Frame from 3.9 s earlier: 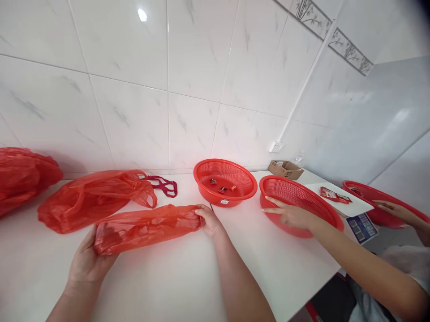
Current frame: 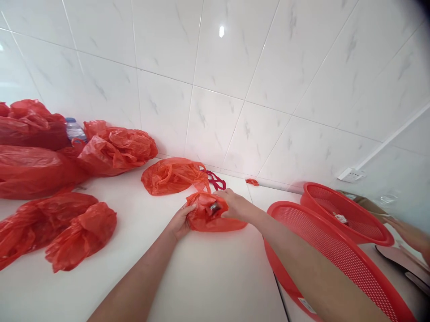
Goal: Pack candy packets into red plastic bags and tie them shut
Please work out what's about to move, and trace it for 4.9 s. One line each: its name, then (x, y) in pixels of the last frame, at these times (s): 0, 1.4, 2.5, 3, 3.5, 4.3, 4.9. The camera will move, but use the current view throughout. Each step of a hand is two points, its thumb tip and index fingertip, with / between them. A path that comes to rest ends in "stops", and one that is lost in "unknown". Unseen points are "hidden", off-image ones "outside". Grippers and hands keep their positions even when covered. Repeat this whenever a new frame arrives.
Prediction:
red plastic bag: (214, 215) (215, 211) (216, 206) (214, 214) (217, 211) (213, 229) (217, 240)
handful of dark red candy packets: (214, 208) (210, 211) (212, 216) (212, 215) (219, 216) (217, 239) (216, 247)
left hand: (198, 205)/(202, 199) (195, 203)/(200, 196) (184, 184)/(184, 181) (186, 215)/(183, 197) (212, 214)/(206, 200) (202, 218)/(205, 214) (207, 213)/(201, 227)
right hand: (224, 215)/(214, 196) (237, 211)/(233, 204) (263, 209)/(263, 206) (259, 210)/(243, 205) (232, 233)/(237, 202) (245, 222)/(235, 214) (247, 210)/(221, 218)

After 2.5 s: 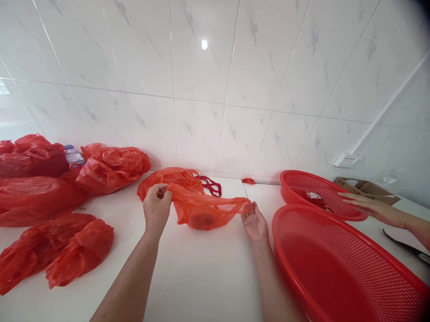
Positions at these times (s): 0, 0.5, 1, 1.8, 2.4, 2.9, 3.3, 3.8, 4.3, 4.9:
red plastic bag: (205, 209) (204, 218) (205, 215) (203, 232) (207, 243) (206, 250) (212, 246) (208, 247) (212, 244) (219, 234)
handful of dark red candy packets: (202, 220) (203, 219) (209, 219) (208, 242) (207, 249) (206, 259) hidden hidden hidden hidden
left hand: (170, 192)/(170, 189) (176, 222)/(173, 205) (201, 218)/(195, 205) (192, 223)/(197, 219) (198, 217)/(193, 232) (209, 229)/(211, 228) (207, 229)/(210, 220) (202, 223)/(200, 228) (204, 231)/(205, 233) (201, 232)/(199, 236)
right hand: (255, 207)/(255, 203) (248, 208)/(234, 206) (221, 234)/(227, 203) (233, 222)/(225, 215) (235, 209)/(210, 221) (202, 231)/(199, 222) (216, 216)/(213, 223) (213, 225)/(206, 219) (215, 227)/(211, 224) (235, 217)/(235, 213)

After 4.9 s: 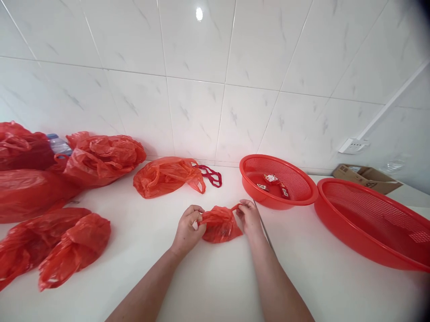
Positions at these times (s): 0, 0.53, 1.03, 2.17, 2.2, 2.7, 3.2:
red plastic bag: (220, 224) (226, 223) (187, 215) (113, 205) (113, 205) (113, 205) hidden
red plastic basket: (277, 182) (277, 182) (277, 182) (277, 182) (277, 182) (280, 177) (280, 192)
left hand: (202, 224)/(200, 228) (211, 228)/(204, 204) (176, 215)/(182, 205) unknown
right hand: (237, 207)/(237, 204) (237, 207)/(237, 204) (226, 212)/(225, 210) (226, 210)/(221, 210) (226, 211)/(221, 210) (263, 195)/(262, 184) (274, 230)/(267, 217)

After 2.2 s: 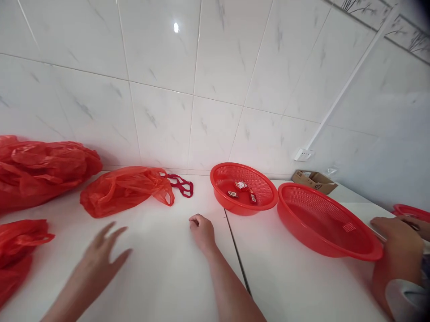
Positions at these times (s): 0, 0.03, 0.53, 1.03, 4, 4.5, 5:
red plastic basket: (243, 189) (243, 189) (243, 186) (244, 201) (246, 224) stops
pair of red and white candy packets: (238, 189) (238, 189) (238, 189) (238, 189) hidden (233, 227) (244, 211)
right hand: (193, 223)/(189, 223) (193, 223)/(189, 223) (229, 203)/(228, 193) (239, 238)/(232, 226) unknown

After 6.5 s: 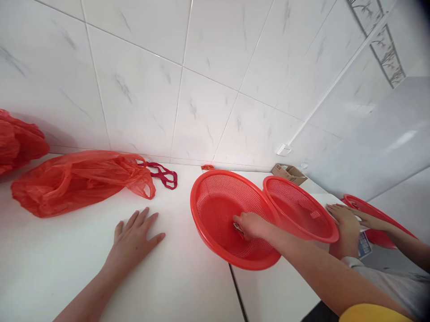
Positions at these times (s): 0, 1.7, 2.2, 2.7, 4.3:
red plastic bag: (79, 182) (65, 186) (165, 264) (121, 321) (154, 266)
pair of red and white candy packets: (239, 227) (236, 217) stops

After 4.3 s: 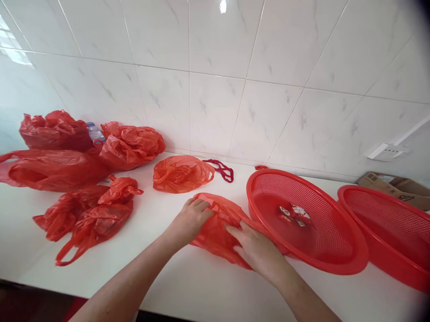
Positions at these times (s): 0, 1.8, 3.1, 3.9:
pair of red and white candy packets: (295, 212) (279, 192) (216, 230) (214, 228)
red candy packet with white label: (300, 223) (300, 223) (285, 204) (235, 240)
left hand: (202, 219)/(215, 219) (186, 211)/(194, 196) (181, 211)/(193, 194) (179, 212)/(191, 194)
right hand: (242, 245)/(226, 225) (282, 197)/(274, 192) (287, 203)/(291, 206) (281, 270)/(270, 270)

